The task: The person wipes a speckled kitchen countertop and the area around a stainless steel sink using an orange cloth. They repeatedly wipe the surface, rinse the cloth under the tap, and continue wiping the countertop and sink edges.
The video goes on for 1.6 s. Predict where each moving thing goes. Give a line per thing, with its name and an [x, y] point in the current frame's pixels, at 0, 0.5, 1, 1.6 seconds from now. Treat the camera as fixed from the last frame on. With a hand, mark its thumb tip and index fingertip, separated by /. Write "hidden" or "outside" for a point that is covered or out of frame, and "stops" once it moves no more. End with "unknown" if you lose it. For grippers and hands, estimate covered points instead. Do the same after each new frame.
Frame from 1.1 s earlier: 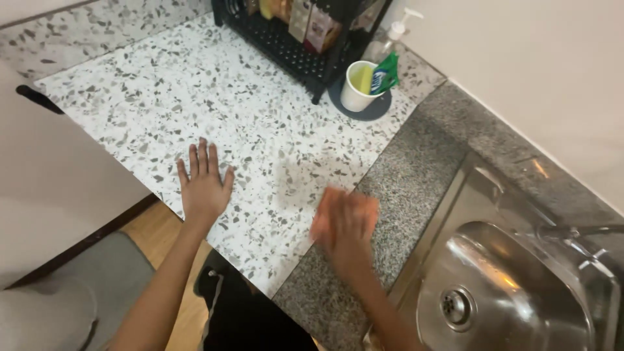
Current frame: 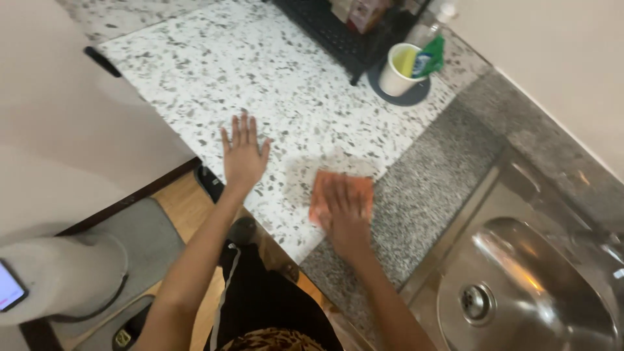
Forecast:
orange cloth: [341, 199] [308, 136] [194, 31] [235, 19]
left hand: [269, 142]/[252, 119] [264, 184]/[267, 174] [216, 162]/[214, 167] [199, 126]/[197, 137]
right hand: [316, 214]/[326, 185] [280, 151]/[292, 122] [168, 43]/[185, 45] [216, 31]/[222, 23]

